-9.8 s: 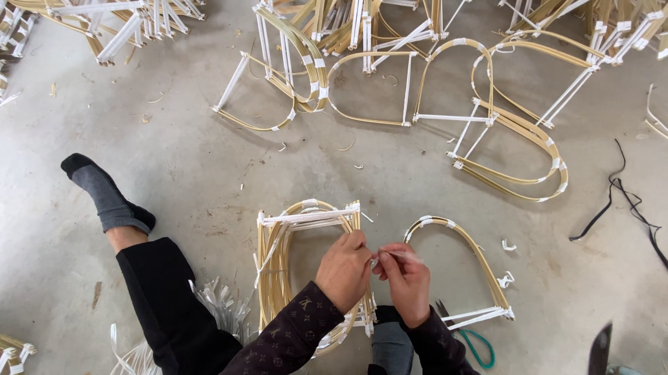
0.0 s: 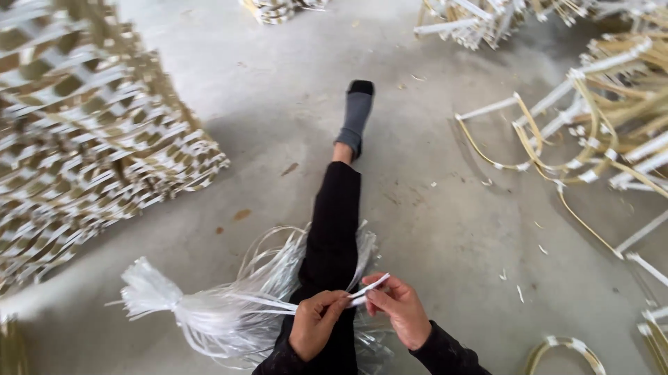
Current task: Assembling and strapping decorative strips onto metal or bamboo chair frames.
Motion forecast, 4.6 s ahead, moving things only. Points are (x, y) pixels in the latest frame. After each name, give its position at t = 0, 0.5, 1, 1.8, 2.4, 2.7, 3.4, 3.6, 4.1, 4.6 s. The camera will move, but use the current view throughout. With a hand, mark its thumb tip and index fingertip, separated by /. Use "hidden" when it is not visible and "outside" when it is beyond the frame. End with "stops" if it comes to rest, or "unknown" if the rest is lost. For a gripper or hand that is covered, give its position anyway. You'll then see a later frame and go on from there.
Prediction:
pair of long white plastic strips: (339, 301) (392, 272) (464, 277) (481, 288) (498, 286) (486, 284) (479, 289) (481, 296) (469, 278) (469, 278)
arched bamboo frame with white crossbar: (564, 363) (564, 363) (564, 363) outside outside (494, 315) (460, 312) (456, 293) (462, 303) (446, 294)
arched bamboo frame with white crossbar: hidden hidden hidden hidden (631, 367) (631, 367) (631, 367) (631, 367) outside outside
right hand: (372, 292)/(364, 283) (471, 260)/(466, 258) (485, 291)/(483, 285) outside outside (564, 328)/(556, 308) (500, 311)/(485, 302) outside (570, 338)/(588, 351) outside

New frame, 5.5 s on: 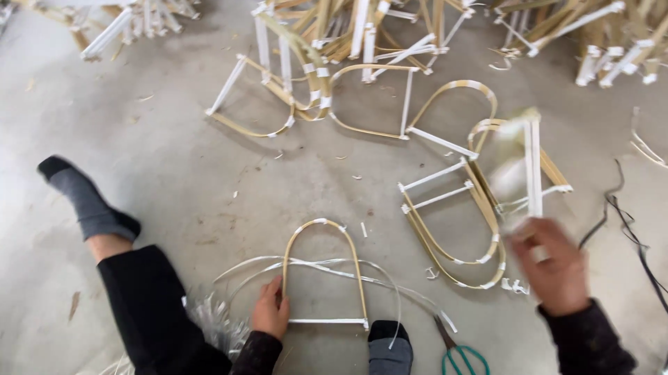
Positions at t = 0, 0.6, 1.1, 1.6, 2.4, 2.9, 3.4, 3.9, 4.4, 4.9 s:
arched bamboo frame with white crossbar: (519, 167) (334, 285) (334, 285) (334, 285) hidden hidden hidden hidden hidden hidden
arched bamboo frame with white crossbar: (451, 208) (451, 208) (394, 216) (333, 275) hidden hidden hidden hidden hidden hidden
arched bamboo frame with white crossbar: (456, 231) (456, 231) (456, 231) (453, 240) (329, 282) hidden hidden hidden hidden hidden
arched bamboo frame with white crossbar: (455, 117) (455, 117) (455, 117) (455, 117) (455, 117) (455, 117) (455, 117) (455, 117) (455, 117) (483, 210)
arched bamboo frame with white crossbar: (519, 161) (519, 161) (519, 161) (519, 161) (519, 161) (482, 152) (354, 255) (331, 274) hidden hidden
arched bamboo frame with white crossbar: hidden (530, 180) (530, 180) (530, 180) (530, 180) (502, 162) (458, 186) (465, 195) (386, 221) (330, 288)
left hand: (286, 300)/(278, 277) (294, 282)/(287, 269) (297, 280)/(291, 261) (294, 293)/(291, 278) (291, 290)/(284, 272) (285, 283)/(278, 264) (268, 286)/(281, 268) (283, 303)/(279, 283) (289, 301)/(261, 262) (285, 283)/(278, 265)
right hand: (512, 240)/(518, 229) (399, 253)/(401, 225) (417, 264)/(412, 252) (413, 261)/(418, 241) (432, 220)/(445, 205) (494, 227)/(501, 226) (410, 317)/(404, 317) (442, 232)/(450, 208) (475, 239)/(454, 223) (439, 218)/(457, 206)

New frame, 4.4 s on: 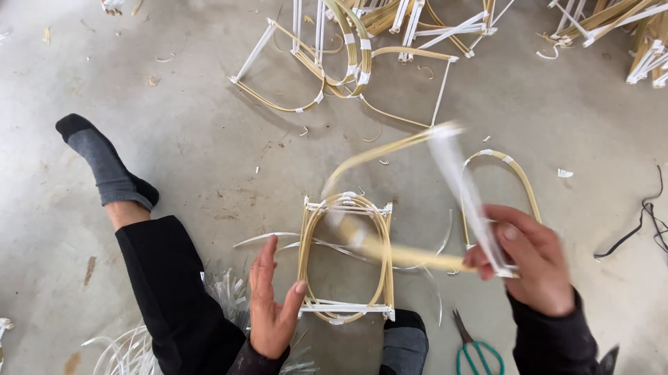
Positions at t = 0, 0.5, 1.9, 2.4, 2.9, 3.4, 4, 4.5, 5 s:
arched bamboo frame with white crossbar: (412, 203) (341, 268) hidden hidden hidden hidden hidden hidden hidden
arched bamboo frame with white crossbar: (405, 85) (405, 85) (405, 85) (405, 85) (405, 85) (405, 85) (421, 120) (440, 114) (342, 263)
arched bamboo frame with white crossbar: (347, 44) (347, 44) (326, 2) (264, 45) (342, 207) (342, 256) hidden hidden hidden
arched bamboo frame with white crossbar: (324, 36) (324, 36) (324, 36) (324, 36) (324, 36) (324, 36) (268, 81) (195, 131) (215, 105)
left hand: (303, 281)/(274, 240) (294, 261)/(288, 242) (263, 241)/(267, 233) (261, 237)/(265, 227) (247, 236)/(253, 224) (262, 230)/(262, 219) (271, 142)/(274, 121) (243, 179)/(245, 172) (246, 144)/(249, 127)
right hand: (505, 227)/(481, 209) (453, 202)/(472, 191) (355, 57)/(387, 37) (286, 127)/(288, 124) (362, 297)/(378, 283) (360, 179)/(363, 171) (426, 157)/(423, 153) (494, 177)/(491, 157) (418, 306)/(410, 288)

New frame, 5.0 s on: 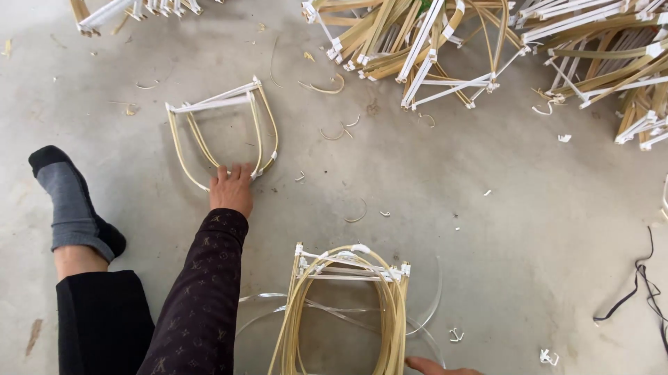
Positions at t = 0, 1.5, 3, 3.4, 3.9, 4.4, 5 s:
arched bamboo frame with white crossbar: (234, 129) (498, 254) (507, 226) stops
left hand: (244, 186)/(248, 168) outside/(451, 353) outside/(288, 348) (312, 365)/(295, 313) (288, 315)/(307, 303) (302, 325)/(313, 306) (240, 335)/(240, 331)
right hand: (421, 373)/(412, 350) outside/(416, 336) (423, 367)/(431, 310) (418, 368)/(423, 315) (422, 318)/(398, 307) (416, 342)/(405, 324) (477, 330)/(464, 297)

